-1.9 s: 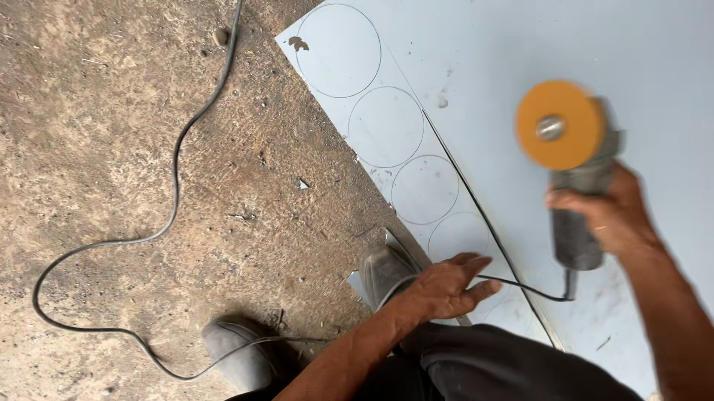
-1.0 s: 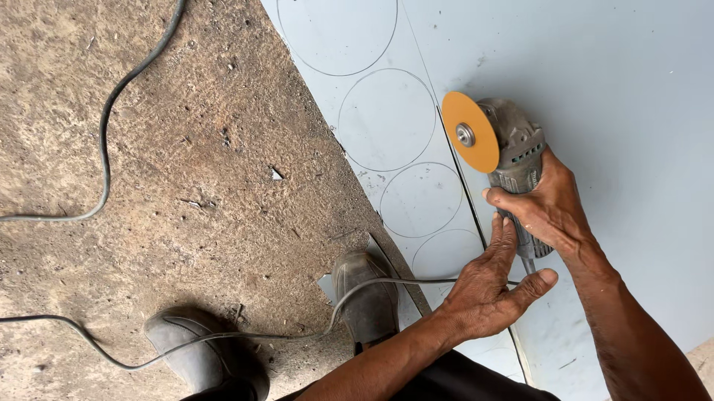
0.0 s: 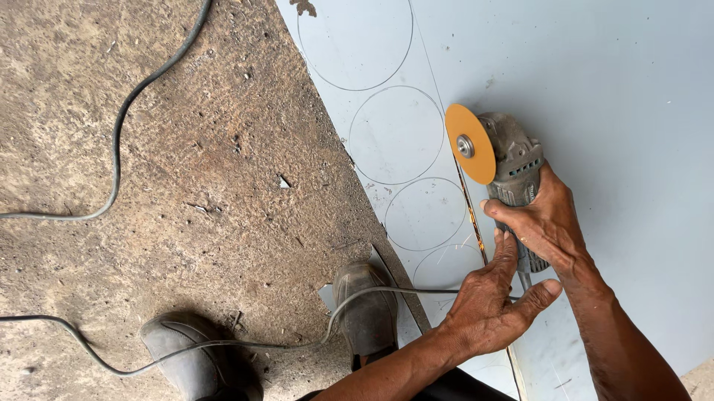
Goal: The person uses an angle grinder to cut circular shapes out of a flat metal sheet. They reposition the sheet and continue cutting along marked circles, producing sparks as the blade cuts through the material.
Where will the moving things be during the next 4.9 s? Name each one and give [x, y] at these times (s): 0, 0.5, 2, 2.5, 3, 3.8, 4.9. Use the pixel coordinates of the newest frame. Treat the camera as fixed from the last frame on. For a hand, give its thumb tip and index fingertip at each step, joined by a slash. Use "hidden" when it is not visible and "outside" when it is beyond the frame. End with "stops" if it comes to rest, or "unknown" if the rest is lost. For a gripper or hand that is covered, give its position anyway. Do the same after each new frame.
angle grinder with orange disc: [511, 178] [512, 177] [515, 170] [513, 171] [511, 166] [512, 159] [508, 158]
right hand: [488, 207]/[505, 166] [489, 206]/[506, 165] [491, 199]/[507, 163] [488, 201]/[508, 163] [485, 195]/[508, 154] [484, 192]/[503, 148] [480, 191]/[505, 148]

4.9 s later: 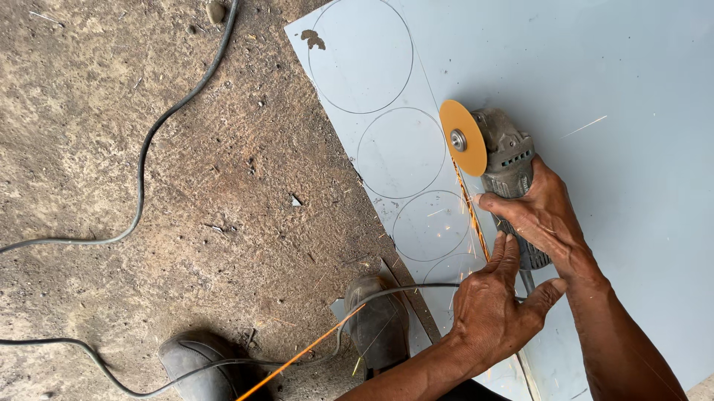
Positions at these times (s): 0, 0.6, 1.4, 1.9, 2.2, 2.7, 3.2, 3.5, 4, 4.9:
angle grinder with orange disc: [504, 172] [500, 174] [501, 164] [499, 161] [499, 157] [498, 152] [498, 157] [499, 147] [497, 151] [494, 136]
left hand: [564, 292]/[504, 239] [559, 292]/[500, 242] [563, 284]/[499, 232] [563, 282]/[496, 232] [561, 280]/[496, 230] [564, 277]/[499, 225] [562, 279]/[498, 232] [562, 276]/[500, 227] [565, 280]/[499, 233] [565, 269]/[501, 220]
right hand: [481, 202]/[501, 162] [478, 204]/[501, 166] [478, 196]/[496, 154] [475, 193]/[498, 151] [475, 190]/[493, 149] [474, 187]/[494, 146] [473, 189]/[494, 148] [474, 181]/[492, 138] [470, 181]/[487, 138] [471, 171]/[493, 119]

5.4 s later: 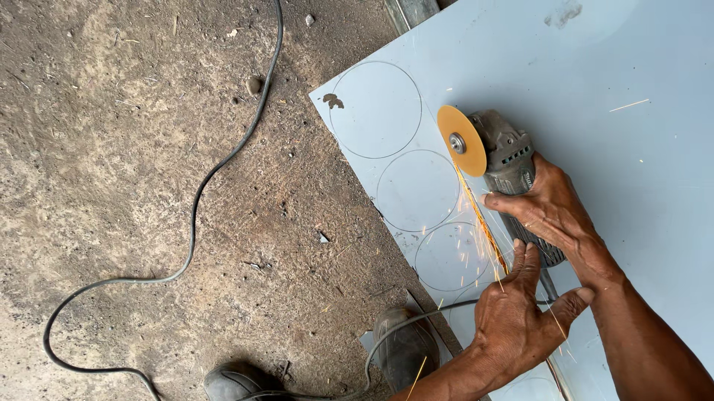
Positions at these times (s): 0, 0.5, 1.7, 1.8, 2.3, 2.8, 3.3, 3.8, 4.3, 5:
angle grinder with orange disc: [507, 169] [504, 167] [497, 159] [497, 157] [496, 157] [494, 153] [491, 146] [491, 147] [490, 143] [489, 134]
left hand: [594, 297]/[521, 248] [588, 297]/[518, 249] [583, 289]/[511, 238] [587, 284]/[512, 234] [587, 285]/[514, 237] [585, 288]/[512, 245] [583, 283]/[509, 235] [579, 287]/[508, 240] [575, 283]/[514, 237] [575, 276]/[512, 229]
right hand: [487, 205]/[506, 156] [482, 201]/[501, 149] [477, 195]/[500, 142] [477, 195]/[499, 142] [476, 192]/[495, 141] [476, 190]/[490, 140] [470, 182]/[483, 128] [470, 183]/[485, 133] [471, 183]/[491, 131] [469, 174]/[486, 126]

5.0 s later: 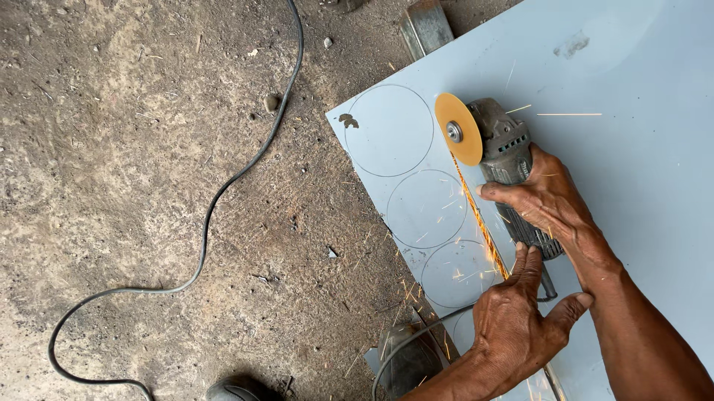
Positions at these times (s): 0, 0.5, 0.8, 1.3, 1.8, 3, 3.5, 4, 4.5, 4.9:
angle grinder with orange disc: [504, 159] [503, 153] [503, 157] [501, 148] [500, 149] [499, 149] [497, 145] [497, 142] [499, 132] [499, 138]
left hand: [592, 305]/[525, 253] [587, 303]/[520, 254] [591, 304]/[524, 253] [594, 301]/[523, 247] [600, 313]/[529, 265] [606, 320]/[529, 260] [600, 319]/[528, 257] [610, 314]/[528, 251] [605, 309]/[528, 249] [605, 309]/[528, 249]
right hand: [484, 197]/[501, 150] [481, 190]/[495, 147] [481, 193]/[495, 149] [482, 189]/[496, 149] [481, 189]/[495, 145] [479, 187]/[495, 147] [478, 185]/[494, 145] [479, 180]/[495, 139] stops

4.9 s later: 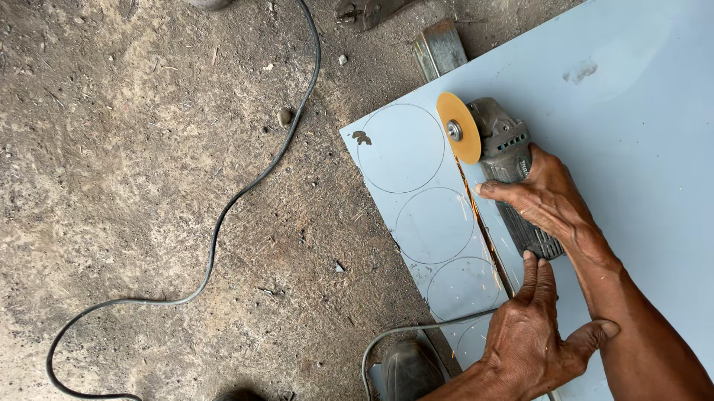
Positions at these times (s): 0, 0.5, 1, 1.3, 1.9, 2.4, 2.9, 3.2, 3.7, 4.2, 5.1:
angle grinder with orange disc: [504, 157] [502, 156] [502, 151] [502, 144] [502, 145] [501, 135] [502, 138] [500, 136] [498, 132] [613, 173] outside
left hand: [611, 330]/[532, 267] [613, 329]/[531, 267] [610, 325]/[530, 263] [604, 326]/[529, 262] [613, 323]/[530, 256] [606, 319]/[532, 257] [612, 318]/[533, 252] [609, 318]/[533, 255] [615, 311]/[533, 245] [473, 185]/[460, 201] outside
right hand: [484, 194]/[501, 155] [483, 193]/[499, 162] [483, 187]/[494, 160] [480, 182]/[490, 155] [480, 183]/[494, 154] [481, 176]/[495, 146] [480, 176]/[492, 145] [479, 175]/[493, 149] [480, 169]/[495, 142] [584, 194]/[585, 177] outside

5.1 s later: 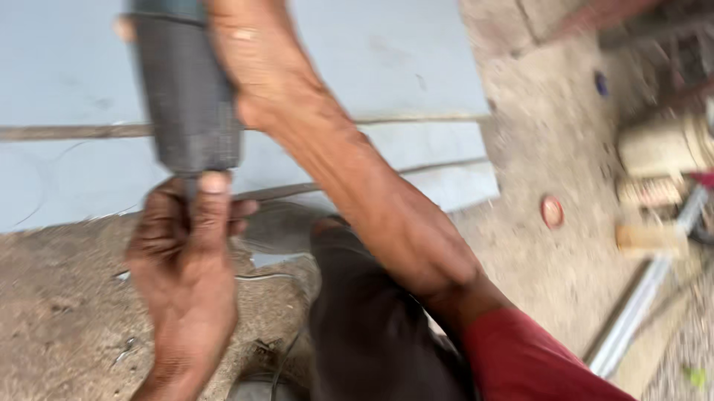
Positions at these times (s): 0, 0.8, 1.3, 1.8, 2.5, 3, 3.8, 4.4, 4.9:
angle grinder with orange disc: [176, 28] [461, 121] [496, 217] [486, 266] [491, 272] [491, 275] [492, 277] [482, 289] [486, 284]
left hand: [221, 191]/[228, 194] [384, 311]/[356, 288] [378, 289]/[342, 278] [544, 293]/[521, 254] [334, 246]/[322, 216] [264, 244]/[246, 218] [240, 244]/[218, 221] [239, 241]/[217, 218] [262, 230]/[239, 209]
right hand: [182, 7]/[165, 13] [464, 129]/[440, 110] [499, 225]/[477, 212] [490, 270]/[470, 261] [494, 276]/[475, 265] [497, 278]/[477, 266] [497, 276]/[478, 275] [471, 289]/[473, 297] [476, 287]/[477, 299]

